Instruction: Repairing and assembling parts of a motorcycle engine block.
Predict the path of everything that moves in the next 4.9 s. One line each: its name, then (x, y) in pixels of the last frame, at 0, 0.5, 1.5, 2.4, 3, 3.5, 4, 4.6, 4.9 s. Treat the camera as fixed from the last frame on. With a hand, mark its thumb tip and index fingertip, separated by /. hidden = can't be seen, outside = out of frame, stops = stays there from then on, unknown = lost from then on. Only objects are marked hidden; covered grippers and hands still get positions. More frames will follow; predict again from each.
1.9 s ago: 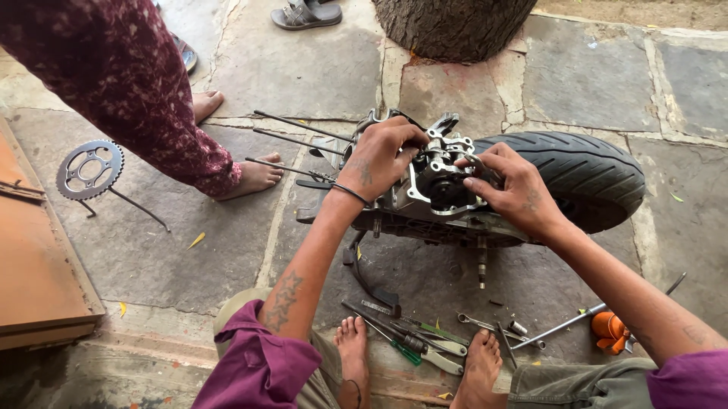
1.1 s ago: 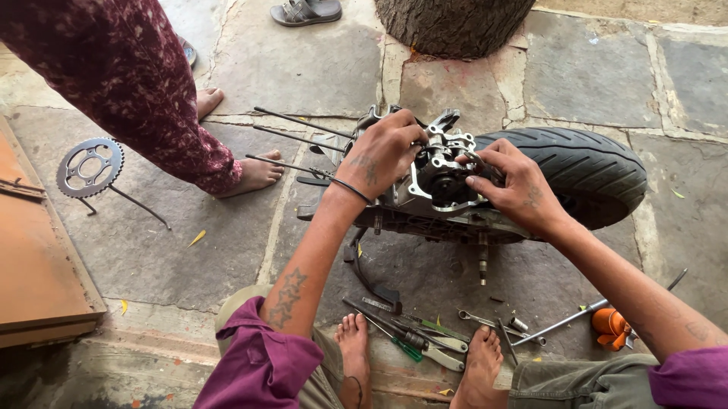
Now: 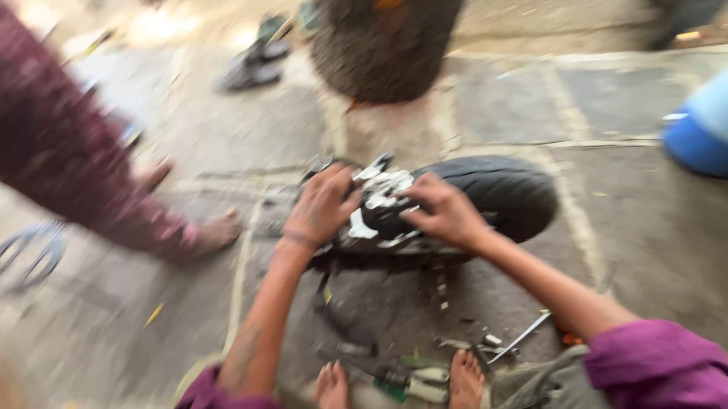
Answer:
left hand: (358, 191)/(351, 185) (338, 206)/(354, 191) (359, 201)/(359, 193) (357, 194)/(352, 193) (358, 196)/(359, 191) (359, 193)/(360, 183) (352, 201)/(353, 189) (341, 198)/(346, 182) (348, 194)/(360, 187)
right hand: (404, 216)/(399, 197) (397, 224)/(389, 204) (397, 217)/(392, 201) (396, 213)/(392, 203) (396, 213)/(391, 202) (400, 203)/(396, 193) (411, 195)/(408, 185) (426, 224)/(410, 217) (425, 376)/(410, 372)

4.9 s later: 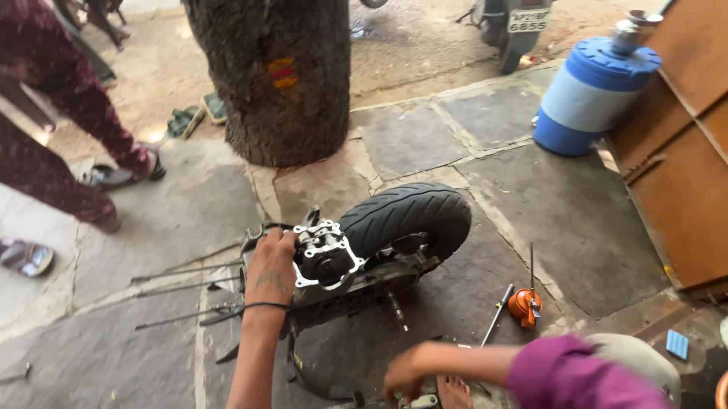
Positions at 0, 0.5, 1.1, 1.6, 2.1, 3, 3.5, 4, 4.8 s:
small silver open-end wrench: hidden (366, 374) (383, 366) (383, 366) (382, 361) (338, 290) (291, 215) (291, 229) (269, 224)
left hand: (284, 252)/(294, 242) (282, 257)/(292, 246) (290, 249)/(299, 240) (297, 244)/(302, 237) (291, 243)/(296, 235) (284, 251)/(285, 240) (282, 254)/(280, 241) stops
right hand: (411, 406)/(396, 408) (368, 378)/(361, 369) (465, 328)/(461, 325) (439, 349)/(430, 338) (391, 377)/(387, 362) (406, 350)/(397, 344) (297, 224)/(299, 228) (301, 228)/(300, 231) (287, 231)/(286, 219)

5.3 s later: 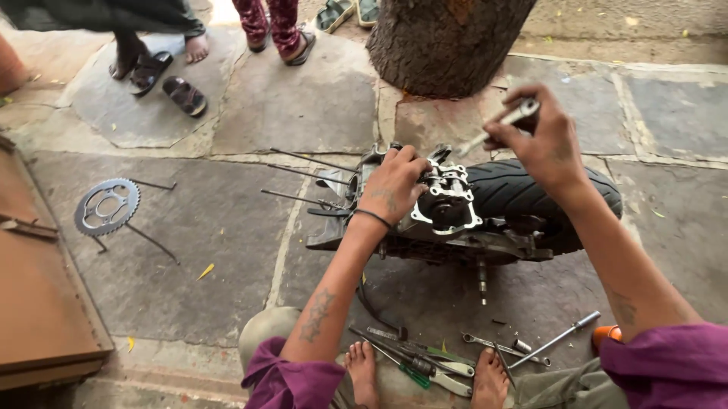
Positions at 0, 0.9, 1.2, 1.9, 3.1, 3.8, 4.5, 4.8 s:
small silver open-end wrench: (498, 126) (476, 167) (502, 153) hidden hidden hidden hidden hidden
right hand: (493, 121)/(505, 104) (478, 164)/(488, 154) (508, 133)/(512, 125) (467, 176)/(458, 172) (477, 179)/(471, 171) (469, 175)/(470, 165) (460, 178)/(461, 167) (457, 179)/(459, 165)

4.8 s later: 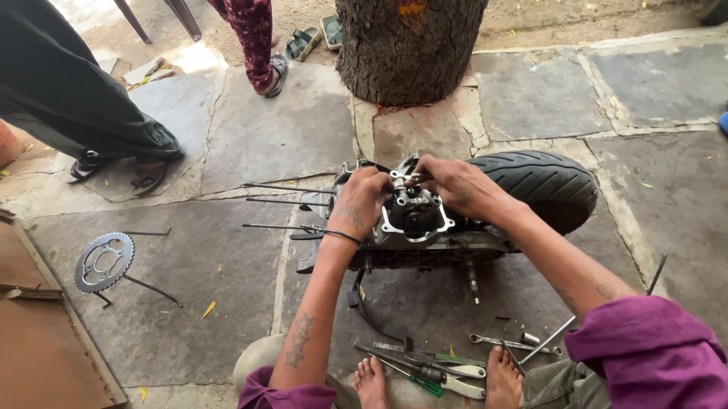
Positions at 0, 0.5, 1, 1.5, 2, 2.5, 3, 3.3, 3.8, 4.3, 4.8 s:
right hand: (423, 185)/(423, 171) (434, 173)/(428, 165) (430, 181)/(422, 176) (435, 174)/(429, 170) (424, 182)/(423, 171) (427, 177)/(427, 170) (428, 174)/(428, 162) (428, 175)/(426, 167) (428, 185)/(422, 178) (436, 185)/(432, 175) (429, 184)/(427, 177)

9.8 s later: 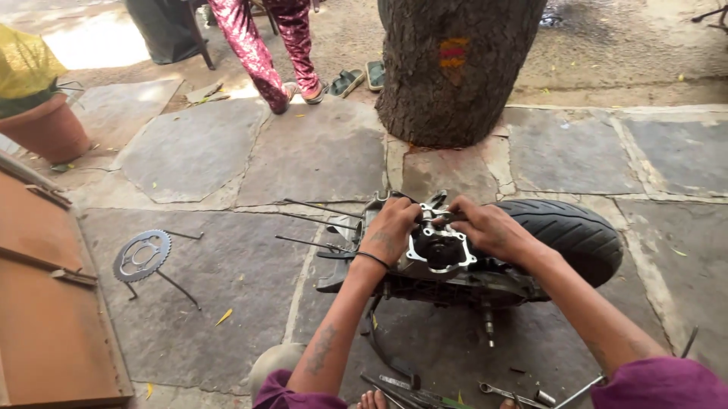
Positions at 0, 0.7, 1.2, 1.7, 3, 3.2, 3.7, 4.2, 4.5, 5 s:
left hand: (414, 224)/(419, 217) (418, 227)/(419, 221) (411, 223)/(420, 217) (418, 225)/(421, 217) (416, 222)/(421, 216) (415, 223)/(421, 217) (427, 226)/(427, 215) (443, 258)/(437, 198) (438, 252)/(436, 202) (439, 250)/(434, 198)

